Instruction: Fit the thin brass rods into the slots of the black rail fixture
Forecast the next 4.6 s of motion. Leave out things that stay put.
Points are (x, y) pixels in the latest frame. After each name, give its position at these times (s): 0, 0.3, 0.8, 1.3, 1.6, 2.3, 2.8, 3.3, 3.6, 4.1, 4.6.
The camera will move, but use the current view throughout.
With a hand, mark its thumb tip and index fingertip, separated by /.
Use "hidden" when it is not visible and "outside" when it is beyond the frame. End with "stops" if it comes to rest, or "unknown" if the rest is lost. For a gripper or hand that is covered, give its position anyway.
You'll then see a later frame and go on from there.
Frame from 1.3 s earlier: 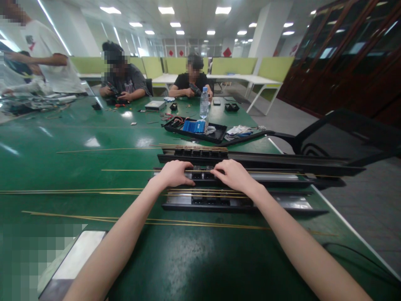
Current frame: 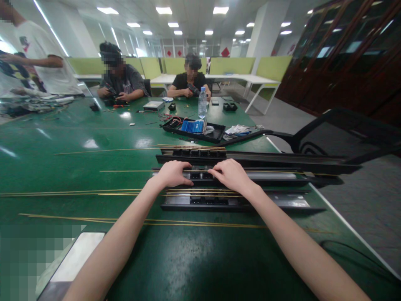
thin brass rod: (211, 171) (211, 171) (213, 171) (215, 171) (216, 171) (218, 171) (219, 171) (220, 171) (220, 171) (212, 170) (212, 171)
right hand: (209, 170)/(213, 174) (210, 170)/(214, 174) (211, 170)/(216, 174) (214, 170)/(220, 174) (216, 170)/(222, 175) (220, 170)/(226, 174) (222, 169)/(228, 175) (225, 170)/(229, 176) (224, 168)/(228, 173) (207, 170)/(212, 175) (208, 170)/(214, 175)

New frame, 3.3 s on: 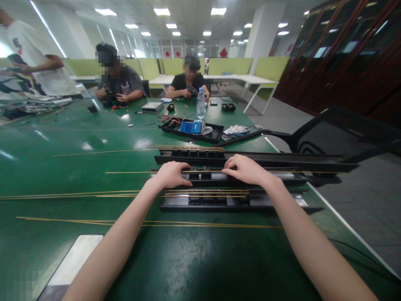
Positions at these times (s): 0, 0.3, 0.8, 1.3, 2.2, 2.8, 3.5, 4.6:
thin brass rod: (219, 171) (218, 171) (210, 171) (210, 171) (211, 171) (213, 171) (215, 171) (217, 172)
right hand: (223, 170)/(227, 176) (222, 169)/(226, 174) (205, 171)/(210, 175) (207, 171)/(212, 176) (208, 170)/(214, 175) (211, 170)/(216, 174) (214, 171)/(219, 175) (220, 171)/(226, 175)

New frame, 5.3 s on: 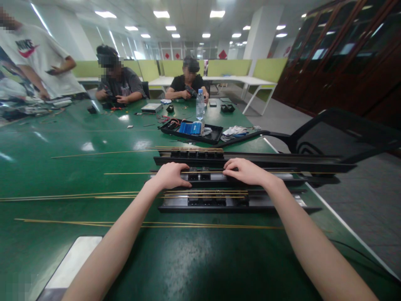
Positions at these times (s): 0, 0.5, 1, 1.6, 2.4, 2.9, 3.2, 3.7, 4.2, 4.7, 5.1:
thin brass rod: (217, 172) (215, 172) (207, 171) (208, 171) (210, 172) (210, 171) (211, 171) (208, 173) (210, 172) (213, 172) (214, 172)
right hand: (225, 172)/(226, 177) (215, 170)/(219, 175) (205, 171)/(209, 177) (205, 171)/(210, 177) (207, 171)/(212, 176) (207, 171)/(213, 176) (208, 171)/(215, 176) (209, 172)/(215, 176) (211, 172)/(217, 176) (213, 172)/(219, 176) (217, 172)/(220, 176)

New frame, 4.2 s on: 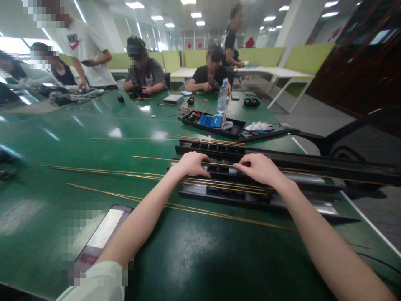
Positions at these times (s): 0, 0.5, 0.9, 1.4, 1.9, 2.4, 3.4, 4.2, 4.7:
right hand: (235, 164)/(240, 169) (237, 165)/(242, 170) (240, 166)/(243, 170) (246, 167)/(247, 171) (250, 168)/(247, 170) (231, 163)/(234, 168) (227, 163)/(230, 169) (230, 164)/(235, 169) (235, 164)/(239, 169)

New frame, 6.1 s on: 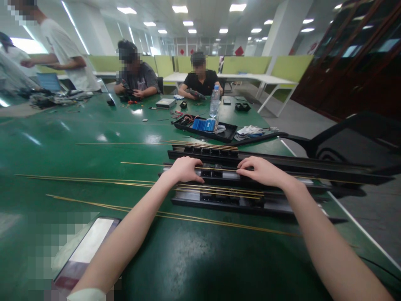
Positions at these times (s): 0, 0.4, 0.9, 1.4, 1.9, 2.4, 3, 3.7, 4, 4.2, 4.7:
thin brass rod: (229, 170) (227, 169) (225, 169) (224, 171) (224, 170) (223, 169) (220, 170) (220, 170) stops
right hand: (238, 171)/(240, 177) (235, 169)/(237, 175) (232, 170)/(234, 172) (230, 172)/(233, 173) (230, 171)/(233, 173) (223, 169)/(226, 174) (219, 170)/(223, 175) (220, 169)/(224, 174) (221, 169)/(224, 174) (221, 169)/(225, 173) (223, 169)/(227, 174)

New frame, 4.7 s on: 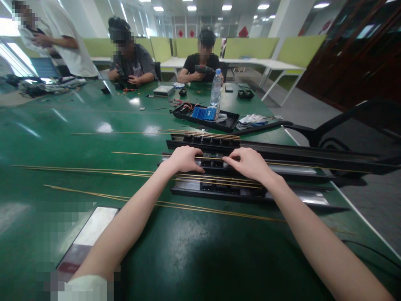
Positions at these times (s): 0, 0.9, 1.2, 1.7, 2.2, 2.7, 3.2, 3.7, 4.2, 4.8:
thin brass rod: (224, 159) (225, 159) (227, 159) (228, 160) (230, 160) (232, 160) (233, 160) (224, 159) stops
right hand: (224, 158)/(228, 163) (227, 158)/(232, 164) (228, 158)/(233, 164) (230, 159)/(235, 164) (236, 160)/(237, 165) (241, 160)/(241, 165) (241, 159)/(240, 163) (221, 158)/(223, 165) stops

